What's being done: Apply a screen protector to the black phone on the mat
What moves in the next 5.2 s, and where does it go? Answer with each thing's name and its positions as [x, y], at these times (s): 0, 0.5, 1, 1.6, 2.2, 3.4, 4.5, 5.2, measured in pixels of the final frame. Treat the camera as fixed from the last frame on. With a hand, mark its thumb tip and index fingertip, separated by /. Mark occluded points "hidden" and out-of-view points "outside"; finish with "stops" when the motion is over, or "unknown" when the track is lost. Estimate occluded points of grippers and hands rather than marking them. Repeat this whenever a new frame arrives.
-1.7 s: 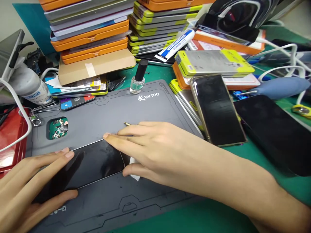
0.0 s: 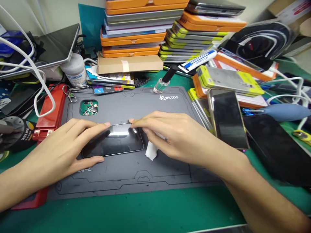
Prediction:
small white wipe: [152, 151] [152, 151] [152, 151] [152, 151] [152, 151] [152, 151] [153, 143] [122, 142]
left hand: [97, 164]/[108, 126] [99, 165]/[105, 128] [99, 164]/[98, 119] [100, 165]/[99, 123] [102, 163]/[100, 122] [97, 164]/[98, 129] [98, 161]/[97, 129] [101, 164]/[98, 136]
right hand: [146, 129]/[133, 126] [147, 132]/[136, 134] [148, 130]/[136, 132] [131, 139]/[125, 129] [140, 130]/[134, 128] [141, 131]/[137, 135] [152, 137]/[154, 134] [123, 140]/[128, 138]

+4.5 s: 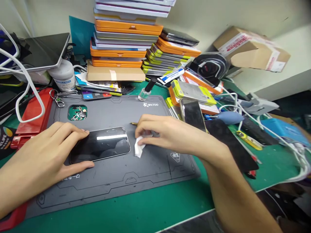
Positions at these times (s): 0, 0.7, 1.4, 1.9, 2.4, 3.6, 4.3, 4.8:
black phone with silver edge: [100, 145] [100, 147] [96, 149] [98, 144] hidden [94, 139] [95, 142] [95, 139]
small white wipe: [139, 147] [109, 148] [108, 149] [110, 146] [83, 158] [109, 149] [110, 147] [110, 145]
left hand: [88, 167]/[86, 134] [90, 170]/[87, 141] [91, 170]/[88, 139] [89, 169]/[87, 133] unknown
right hand: [138, 140]/[140, 138] [113, 144]/[117, 143] [118, 161]/[113, 147] [110, 172]/[118, 141] [65, 194]/[96, 147] [101, 168]/[114, 134] [100, 172]/[114, 134] [103, 162]/[112, 134]

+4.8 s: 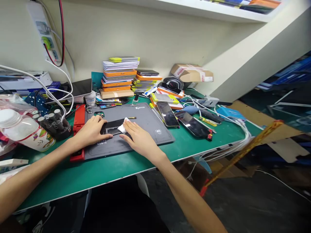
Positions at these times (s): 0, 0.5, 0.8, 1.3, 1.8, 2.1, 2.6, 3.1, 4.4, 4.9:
small white wipe: [122, 127] [121, 134] [124, 134] [123, 133] [123, 123] [115, 125] [125, 126] [124, 126] [142, 127] [142, 127]
left hand: [113, 136]/[106, 122] [113, 136]/[106, 121] [113, 136]/[106, 120] [114, 136]/[106, 119] [114, 136]/[107, 119] [114, 135]/[107, 119] [115, 136]/[107, 120] [115, 136]/[107, 119] [98, 126]/[107, 123] [95, 127]/[105, 128]
right hand: [120, 137]/[123, 124] [118, 144]/[122, 129] [124, 140]/[125, 130] [119, 140]/[125, 125] [118, 130]/[126, 117] [108, 134]/[117, 119] [123, 133]/[128, 120] [120, 136]/[126, 120] [126, 131]/[119, 119] [125, 129]/[121, 121]

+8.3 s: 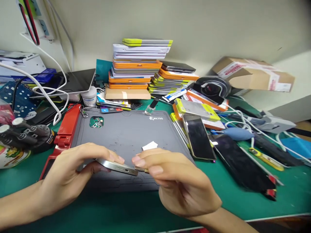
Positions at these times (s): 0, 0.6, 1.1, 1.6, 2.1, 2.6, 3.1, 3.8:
small gold metal tool: [144, 171] [137, 168] [134, 170] [136, 171] [136, 170] [136, 171] stops
left hand: [103, 172]/[112, 157] [100, 164]/[113, 155] [104, 164]/[112, 156] [98, 168]/[114, 158] [99, 165]/[115, 154] [101, 167]/[116, 158] [103, 169]/[119, 160] [103, 169]/[117, 158]
right hand: [160, 176]/[148, 176] [147, 177]/[141, 172] [147, 187]/[141, 177] [150, 187]/[143, 176] [147, 186]/[142, 176] [145, 187]/[143, 178] [144, 193]/[146, 180] [143, 188]/[144, 177]

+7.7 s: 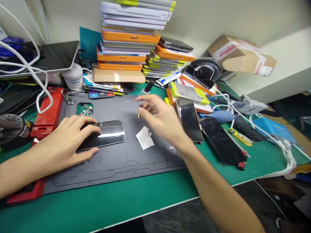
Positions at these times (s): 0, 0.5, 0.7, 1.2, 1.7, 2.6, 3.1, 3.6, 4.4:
small gold metal tool: [139, 114] [142, 124] [141, 124] [138, 122] [138, 122] [138, 122] [138, 122] [138, 122] hidden
left hand: [98, 150]/[99, 135] [92, 156]/[99, 134] [90, 153]/[99, 131] [94, 155]/[100, 136] [97, 156]/[101, 137] [97, 154]/[103, 137] [95, 151]/[101, 138] stops
right hand: [141, 112]/[136, 106] [134, 123]/[130, 120] [129, 134]/[126, 133] [131, 138]/[125, 137] [131, 140]/[129, 141] [131, 142]/[127, 140] [132, 141]/[127, 140] [132, 138]/[126, 138] [129, 129]/[121, 130]

